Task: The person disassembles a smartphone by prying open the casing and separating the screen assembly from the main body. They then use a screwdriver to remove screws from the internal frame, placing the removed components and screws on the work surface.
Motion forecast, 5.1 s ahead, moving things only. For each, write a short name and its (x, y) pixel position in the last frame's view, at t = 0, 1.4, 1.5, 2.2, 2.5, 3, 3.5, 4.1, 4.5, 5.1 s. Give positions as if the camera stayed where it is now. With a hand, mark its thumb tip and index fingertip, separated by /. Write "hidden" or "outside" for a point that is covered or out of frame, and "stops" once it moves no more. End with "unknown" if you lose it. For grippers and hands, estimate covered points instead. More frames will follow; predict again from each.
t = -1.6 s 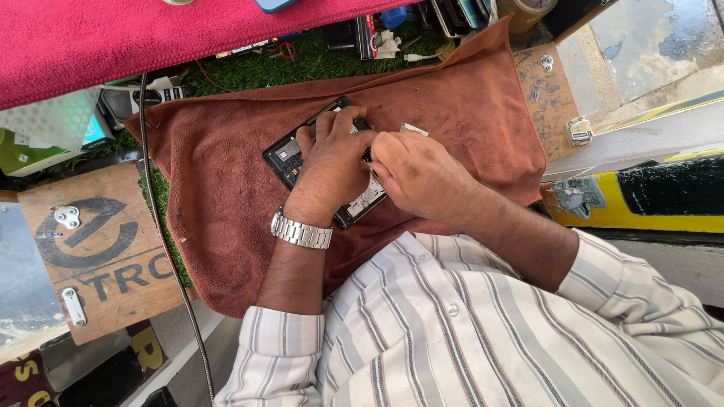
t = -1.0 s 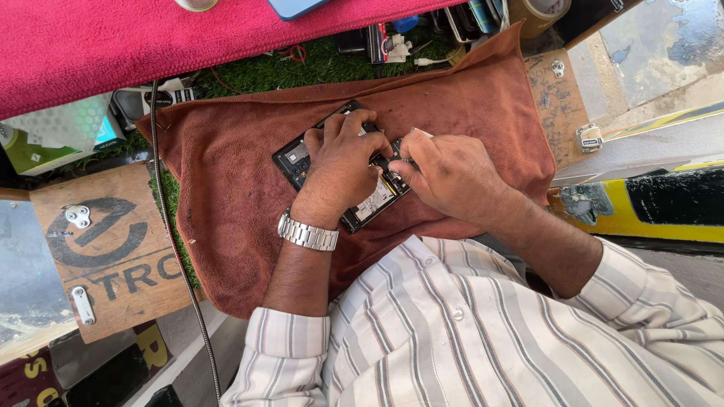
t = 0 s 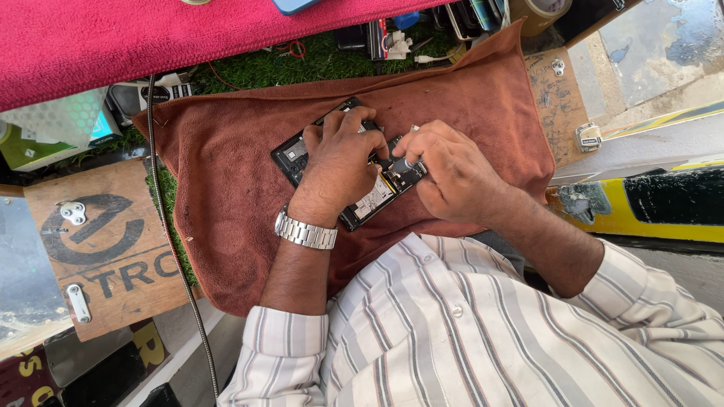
opened smartphone body with battery: (372, 188) (373, 181) (373, 181) (392, 169) (390, 177) (386, 186) (386, 188) (386, 185) (382, 186) (374, 182)
grey precision screwdriver: (402, 165) (423, 178) (422, 178) (420, 180) (420, 181) (420, 182) (419, 183) (441, 164) (446, 156) (459, 166)
left hand: (370, 176)/(380, 163) (338, 154)/(335, 146) (341, 155)/(337, 143) (383, 177)/(382, 177) (384, 174)/(390, 174) (385, 177)/(387, 173) (388, 181)/(388, 176) (387, 183)/(393, 172) (388, 180)/(387, 174) (350, 160)/(343, 153)
right hand: (426, 173)/(413, 158) (420, 186)/(431, 173) (419, 185)/(431, 173) (410, 198)/(409, 189) (414, 186)/(417, 172) (429, 193)/(424, 174) (432, 195)/(429, 182) (461, 183)/(460, 153) (459, 171)/(469, 143) (457, 155)/(468, 138)

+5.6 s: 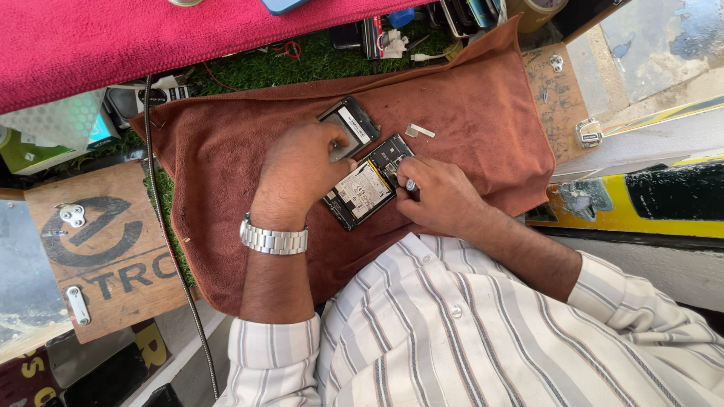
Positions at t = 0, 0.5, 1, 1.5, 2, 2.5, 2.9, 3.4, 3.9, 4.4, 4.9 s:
opened smartphone body with battery: (370, 183) (374, 193) (370, 200) (372, 200) (374, 184) (374, 184) (374, 184) (398, 176) stops
grey precision screwdriver: (409, 187) (407, 186) (389, 188) (399, 192) (460, 159) (465, 163) (457, 169) (430, 164) (436, 165) (436, 167) (430, 167)
left hand: (352, 168)/(342, 148) (374, 190)/(385, 182) (376, 187)/(379, 173) (383, 185)/(384, 173) (326, 164)/(323, 158) (316, 169)/(311, 162) (334, 161)/(327, 141) (408, 184)/(408, 170) (402, 190)/(408, 170) (401, 188)/(407, 169) (408, 186)/(409, 173)
right hand: (403, 193)/(407, 182) (401, 195)/(403, 177) (393, 198)/(392, 169) (398, 198)/(400, 175) (438, 149)/(437, 150) (457, 148)/(474, 158) (439, 161)/(465, 161) (419, 172)/(430, 154) (422, 165)/(439, 159) (419, 165)/(438, 160) (422, 176)/(432, 155)

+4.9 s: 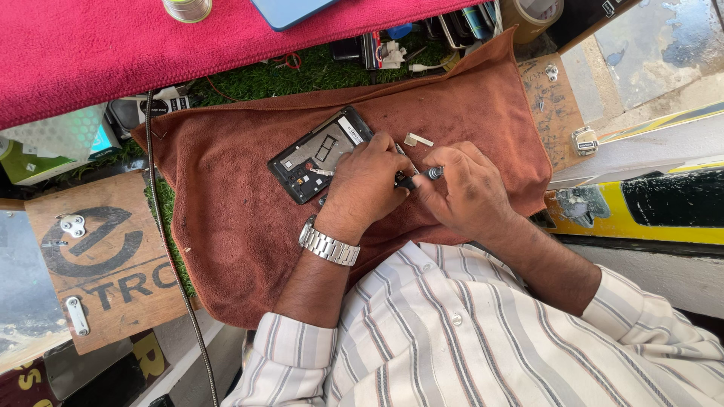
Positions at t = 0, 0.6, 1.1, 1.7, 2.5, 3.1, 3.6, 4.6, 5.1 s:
opened smartphone body with battery: (399, 181) (331, 202) (330, 202) (333, 199) (337, 198) stops
grey precision screwdriver: (429, 174) (433, 179) (433, 177) (454, 164) (448, 169) (449, 167) (439, 172) (442, 171) (436, 177)
left hand: (406, 192)/(408, 179) (413, 191)/(413, 183) (415, 187)/(412, 184) (412, 184)/(413, 182) (413, 183)/(409, 182) (412, 185)/(408, 180) (421, 187)/(412, 177) stops
right hand: (420, 183)/(431, 162) (435, 188)/(439, 173) (442, 185)/(440, 173) (465, 177)/(469, 156) (458, 178)/(462, 158) (440, 170)/(455, 157) (434, 181)/(447, 164) (433, 179)/(446, 167) (428, 181)/(436, 167)

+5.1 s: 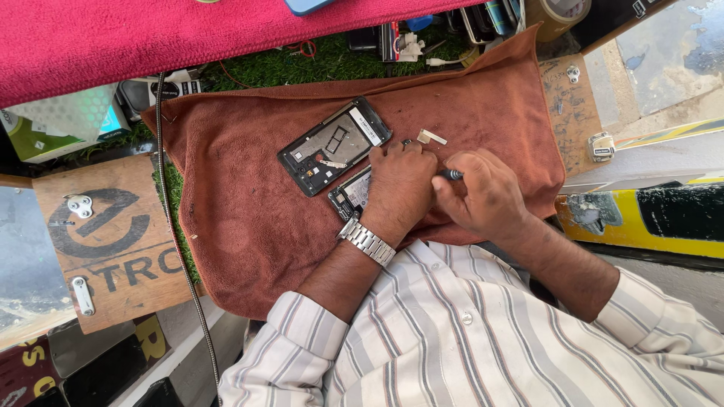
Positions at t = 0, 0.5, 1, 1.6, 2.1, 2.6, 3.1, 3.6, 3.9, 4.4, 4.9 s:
opened smartphone body with battery: (353, 194) (357, 190) (359, 191) (380, 185) (398, 187) (445, 167) (455, 157) (485, 163) (485, 163) (452, 164) (445, 166)
grey precision screwdriver: (450, 175) (456, 175) (460, 175) (465, 174) (496, 151) (495, 141) (490, 139) (489, 140) (491, 140) (465, 146) (477, 130)
left hand: (431, 184)/(425, 174) (431, 191)/(428, 171) (430, 178)/(427, 170) (435, 181)/(431, 168) (426, 171)/(421, 166) (432, 165)/(431, 171) (428, 160)/(425, 163) (433, 171)/(426, 162) (354, 131)/(350, 121) (442, 175)/(433, 160) (374, 132)/(365, 132)
right hand: (442, 179)/(451, 166) (470, 187)/(465, 169) (470, 182)/(468, 165) (463, 182)/(470, 164) (496, 143)/(522, 135) (500, 131)/(520, 127) (493, 129)/(510, 124) (494, 129)/(510, 124) (497, 129)/(516, 124) (474, 134)/(486, 127) (477, 131)/(505, 104)

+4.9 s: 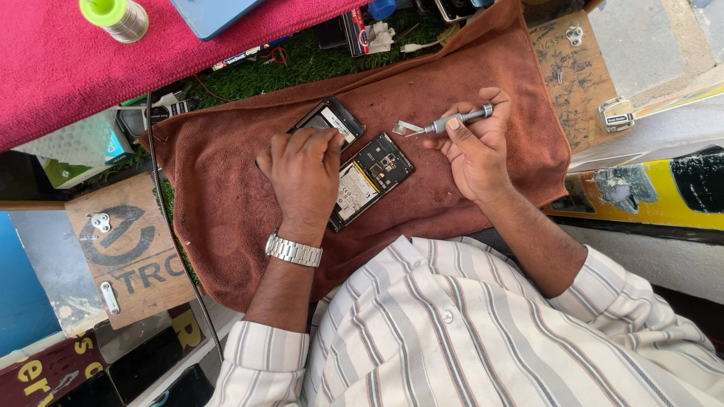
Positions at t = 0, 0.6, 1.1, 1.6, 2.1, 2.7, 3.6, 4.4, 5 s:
opened smartphone body with battery: (365, 181) (365, 181) (365, 181) (365, 181) (362, 183) (359, 185) (311, 188) (378, 177) (354, 186)
grey precision screwdriver: (451, 121) (432, 142) (458, 119) (454, 120) (455, 122) (451, 122) (451, 122) (442, 124) (400, 137)
left hand: (342, 136)/(334, 136) (341, 148)/(333, 134) (368, 181)/(363, 148) (366, 182)/(353, 152) (370, 221)/(333, 176) (371, 220)/(332, 172) (340, 171)/(298, 143) (387, 183)/(373, 145) (386, 185)/(361, 161)
right hand: (450, 123)/(481, 90) (427, 150)/(438, 116) (447, 125)/(474, 78) (444, 127)/(471, 77) (446, 129)/(471, 80) (443, 130)/(468, 80) (442, 130)/(467, 81) (426, 135)/(479, 81) (389, 154)/(417, 107)

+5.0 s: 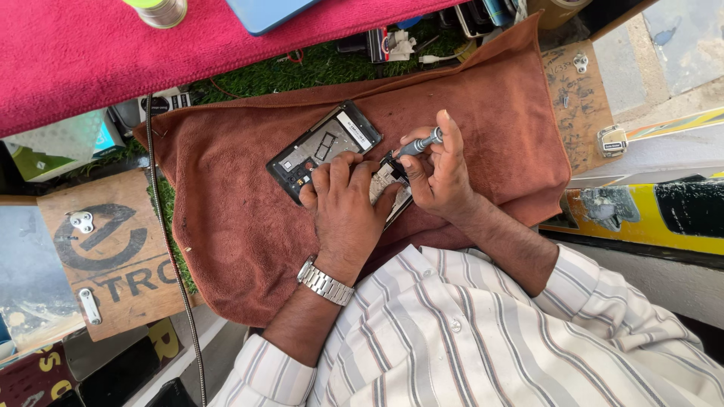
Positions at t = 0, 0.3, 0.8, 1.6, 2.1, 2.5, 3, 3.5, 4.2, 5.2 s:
opened smartphone body with battery: (388, 190) (382, 188) (380, 192) (383, 193) (383, 193) (383, 189) (383, 190) (385, 192) (374, 204) (382, 196)
grey precision screwdriver: (417, 145) (396, 156) (389, 157) (403, 152) (387, 158) (393, 151) (393, 155) (394, 160) (416, 138) (406, 146)
left hand: (398, 191)/(375, 166) (394, 190)/(371, 165) (390, 192)/(369, 165) (393, 191)/(366, 168) (392, 192)/(365, 168) (393, 192)/(366, 168) (395, 190)/(366, 165) (396, 192)/(369, 168) (352, 170)/(343, 167) (378, 183)/(364, 165)
right hand: (403, 162)/(439, 117) (389, 163)/(409, 130) (382, 168)/(391, 137) (380, 154)/(394, 145) (394, 165)/(389, 151) (389, 161)/(389, 147) (397, 165)/(392, 150) (426, 169)/(405, 156) (417, 137)/(432, 127) (390, 147)/(405, 141)

